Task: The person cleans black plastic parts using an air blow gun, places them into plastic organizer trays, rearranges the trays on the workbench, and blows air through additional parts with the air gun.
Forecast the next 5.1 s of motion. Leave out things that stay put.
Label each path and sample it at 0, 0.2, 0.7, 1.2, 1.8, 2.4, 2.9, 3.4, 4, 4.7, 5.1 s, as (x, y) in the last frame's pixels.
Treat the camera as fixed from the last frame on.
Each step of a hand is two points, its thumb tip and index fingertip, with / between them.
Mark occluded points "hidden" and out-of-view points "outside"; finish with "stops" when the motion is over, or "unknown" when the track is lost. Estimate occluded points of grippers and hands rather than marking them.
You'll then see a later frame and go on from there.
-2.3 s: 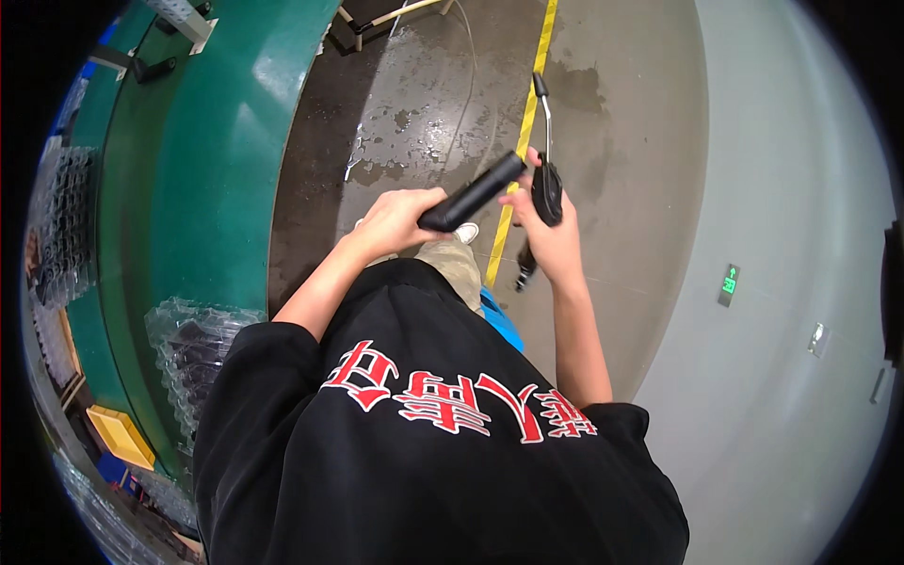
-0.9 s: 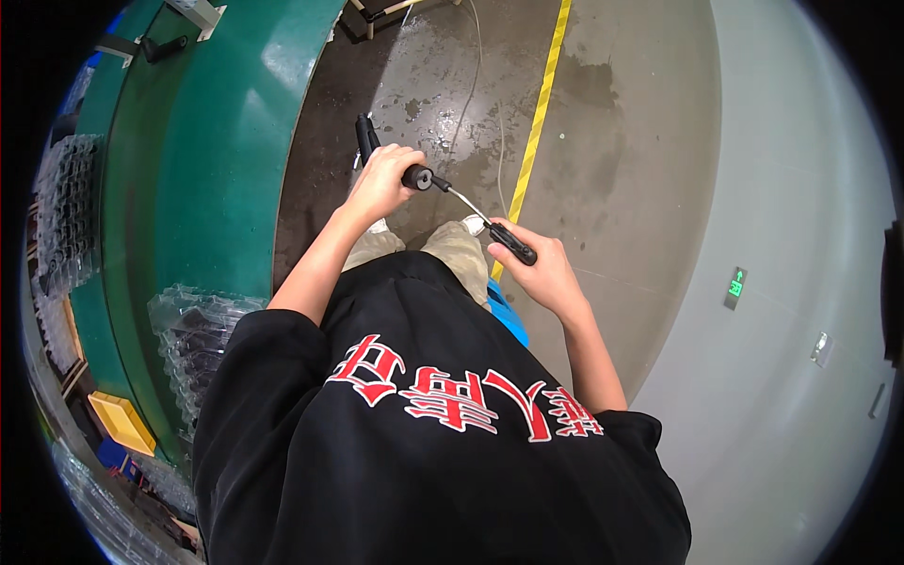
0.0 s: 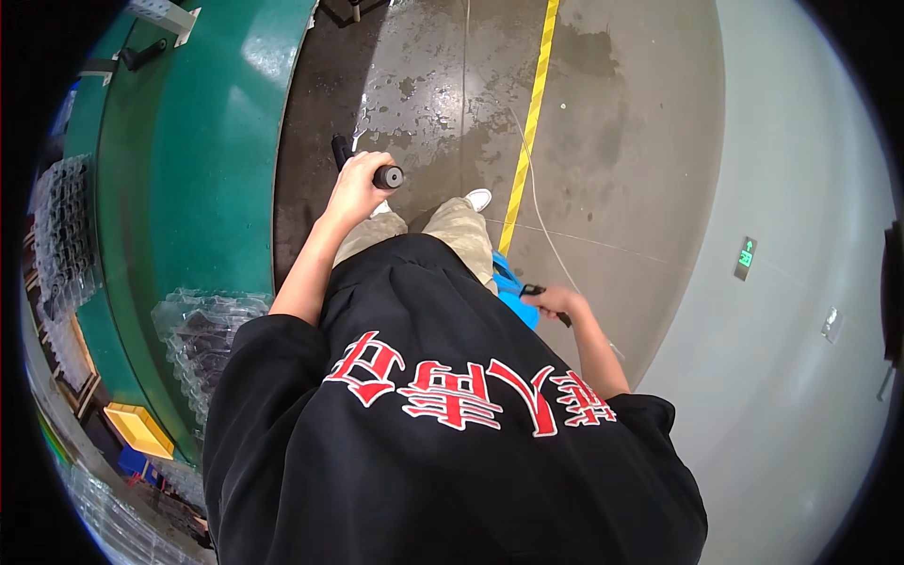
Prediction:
air blow gun: (544, 298) hidden hidden hidden (536, 270) (533, 188) (538, 101) (361, 63) (331, 27) (384, 57) (413, 81)
bent black plastic tube: (363, 169) (358, 170) (360, 172) (364, 154) (366, 151) (354, 117) (393, 107) (302, 92) (167, 95) hidden hidden
left hand: (396, 184)/(388, 174) (393, 182)/(385, 173) (392, 184)/(385, 175) (394, 143)/(384, 149) (338, 101)/(352, 115) (319, 75)/(333, 85) (345, 58)/(366, 69) (255, 67)/(274, 61) (152, 96)/(159, 89) (225, 212)/(219, 207) (242, 387)/(238, 390)
right hand: (525, 299)/(543, 310) (520, 329)/(534, 335) (527, 348)/(539, 351) (525, 342)/(534, 344) (521, 280)/(525, 272) (520, 200)/(522, 190) (523, 115)/(516, 97) (357, 89)/(346, 75) (313, 49)/(316, 36) (375, 75)/(379, 77) (408, 101)/(421, 107)

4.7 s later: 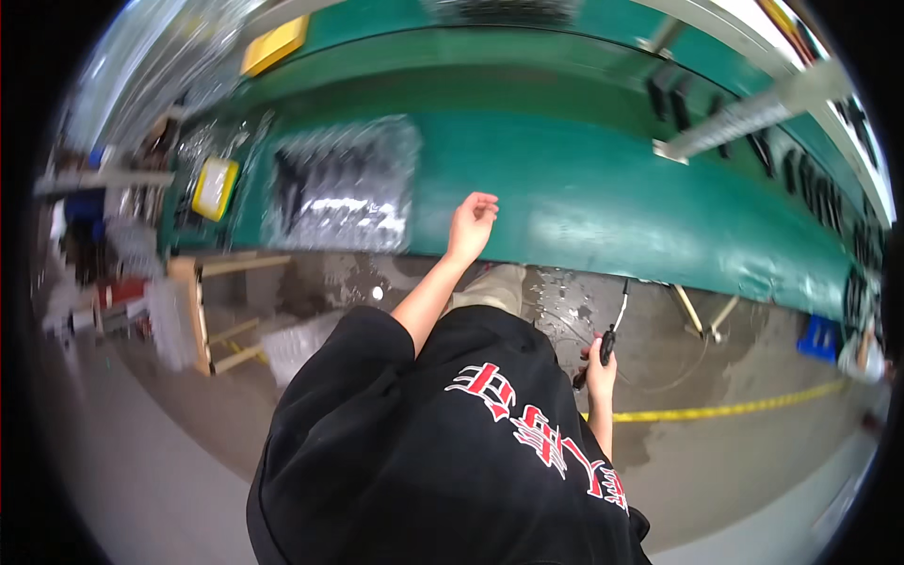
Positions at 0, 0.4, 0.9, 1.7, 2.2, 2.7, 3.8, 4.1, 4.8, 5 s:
air blow gun: (607, 345) (587, 363) (555, 386) (547, 378) (536, 423) (540, 437) (547, 443) (544, 439) (533, 444) (532, 446)
bent black plastic tube: (290, 184) (290, 184) (292, 184) (297, 146) (608, 277) (622, 331) (614, 333) (608, 333) (598, 339) (607, 328)
left hand: (487, 212)/(491, 203) (319, 216)/(315, 209) (304, 193)/(278, 181) (295, 129)/(301, 120) (628, 256)/(624, 262) (648, 316)/(641, 318) (635, 324)/(628, 288) (628, 322)/(620, 288) (625, 319)/(620, 300) (623, 310)/(622, 305)
right hand: (594, 342)/(591, 338) (572, 363)/(567, 368) (539, 384)/(538, 389) (529, 374)/(531, 371) (523, 419)/(522, 419) (532, 432)/(522, 439) (540, 441)/(531, 452) (535, 439)/(529, 451) (525, 445)/(519, 451) (523, 446)/(517, 452)

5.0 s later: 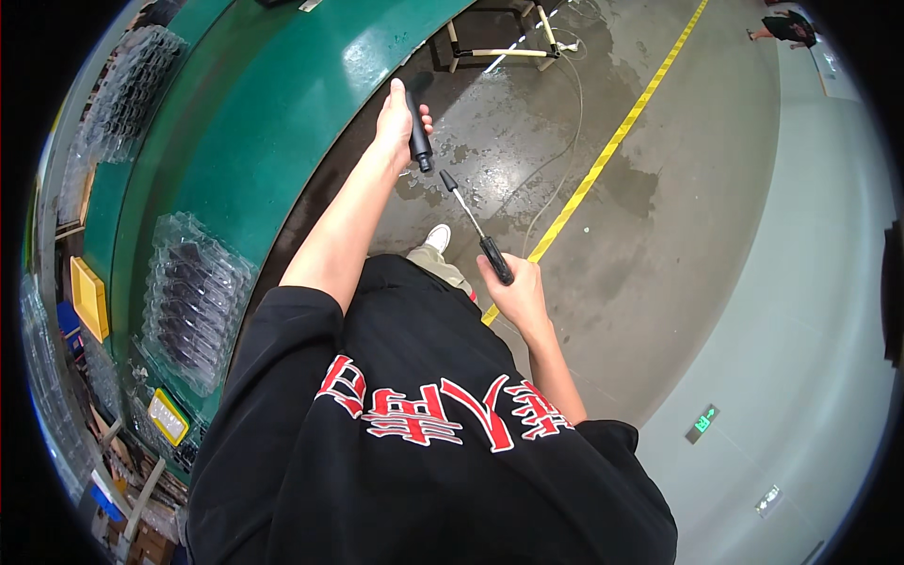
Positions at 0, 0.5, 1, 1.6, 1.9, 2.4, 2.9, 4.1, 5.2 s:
air blow gun: (494, 258) (491, 251) (495, 234) (517, 194) (496, 216) (478, 219) (493, 197) (463, 274) (452, 267)
bent black plastic tube: (414, 113) (428, 120) (428, 130) (425, 138) (415, 139) (400, 151) (400, 162) (388, 157) (317, 154)
left hand: (401, 88)/(409, 90) (420, 93)/(440, 97) (423, 108)/(440, 107) (422, 121)/(438, 114) (427, 141)/(427, 123) (414, 161)/(415, 126) (412, 174)/(417, 142) (374, 120)/(384, 134) (336, 143)/(329, 146)
right hand: (485, 267)/(492, 279) (484, 260)/(494, 275) (486, 244)/(501, 263) (504, 208)/(515, 232) (488, 228)/(502, 250) (473, 235)/(485, 253) (487, 213)/(497, 232) (455, 284)/(470, 290) (446, 284)/(461, 291)

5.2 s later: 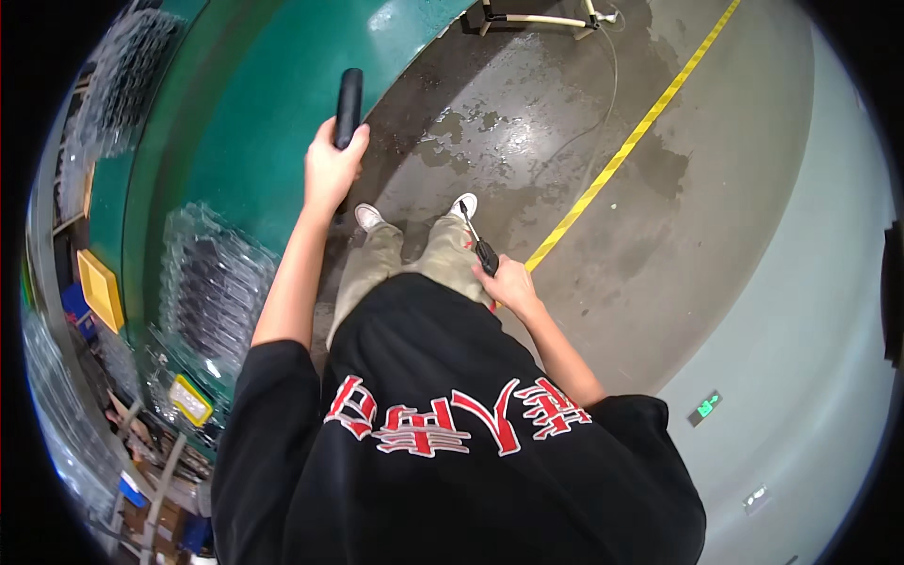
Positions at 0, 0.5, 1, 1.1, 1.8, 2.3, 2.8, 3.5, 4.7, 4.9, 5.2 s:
air blow gun: (486, 256) (396, 232) (407, 208) (414, 204) (437, 228) (437, 224) (445, 221) (452, 201) (534, 226) (539, 247) (534, 256)
bent black plastic tube: (343, 141) (294, 149) (291, 152) (291, 152) (285, 149) (283, 146) (283, 147) (283, 146) (310, 132) (377, 120) (474, 94)
left hand: (365, 130)/(357, 131) (304, 157)/(284, 135) (302, 161)/(282, 140) unknown
right hand: (480, 273)/(494, 280) (398, 245)/(406, 248) (407, 221)/(411, 226) (411, 219)/(416, 223) (436, 241)/(438, 245) (434, 235)/(438, 241) (441, 234)/(446, 239) (455, 214)/(460, 217) (520, 231)/(526, 232) (521, 249)/(526, 235) (521, 265)/(527, 263)

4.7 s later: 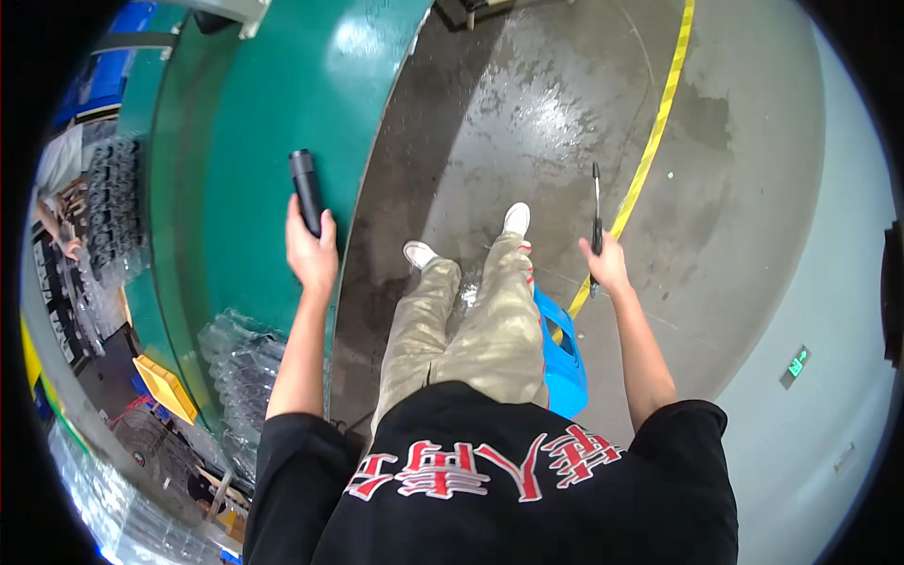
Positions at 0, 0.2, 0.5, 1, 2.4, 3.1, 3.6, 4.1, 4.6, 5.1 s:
air blow gun: (597, 236) (610, 275) (609, 308) (645, 297) (650, 324) (679, 323) (672, 305) (669, 306) (724, 275) (821, 329)
bent black plastic tube: (309, 205) (372, 183) (483, 114) (572, 111) (548, 130) (543, 168) (531, 171) (535, 161) (659, 259) (710, 356)
left hand: (324, 216)/(295, 200) (361, 150)/(374, 152) (474, 57)/(477, 67) (573, 55)/(570, 68) (566, 147)/(563, 133) (537, 181)/(561, 164) (524, 181)/(545, 168) (525, 168)/(549, 158) (626, 260)/(646, 237) (688, 394)/(681, 371)
right hand: (583, 246)/(590, 243) (590, 284)/(592, 264) (595, 324)/(602, 316) (637, 306)/(646, 310) (640, 336)/(651, 347) (665, 337)/(680, 350) (659, 325)/(669, 338) (656, 329)/(663, 339) (684, 298)/(693, 262) (778, 346)/(800, 274)

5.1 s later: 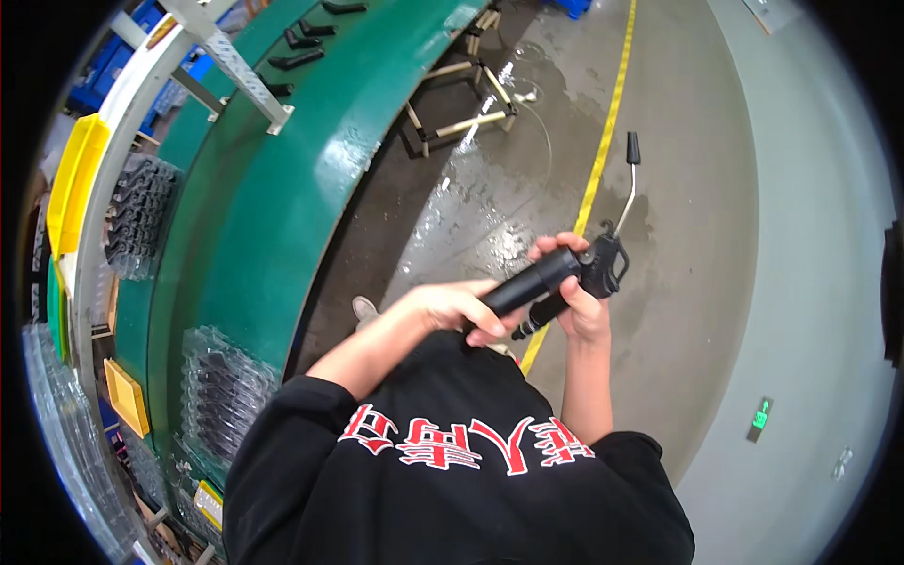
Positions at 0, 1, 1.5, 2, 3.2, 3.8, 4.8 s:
air blow gun: (603, 263) (564, 220) (506, 296) (512, 320) (524, 323) (530, 307) (461, 286)
bent black plastic tube: (501, 299) (480, 241) (415, 222) (425, 210) (427, 217) (406, 216) (282, 263)
left hand: (497, 331)/(497, 325) (476, 266)/(473, 256) (428, 183)/(432, 194) (422, 181)/(422, 188) (442, 221)/(437, 221) (415, 229)/(424, 216) (288, 246)/(293, 244)
right hand: (557, 281)/(560, 234) (521, 227)/(527, 203) (495, 305)/(491, 277) (498, 331)/(499, 296) (508, 331)/(515, 311) (511, 316)/(519, 297) (447, 294)/(450, 280)

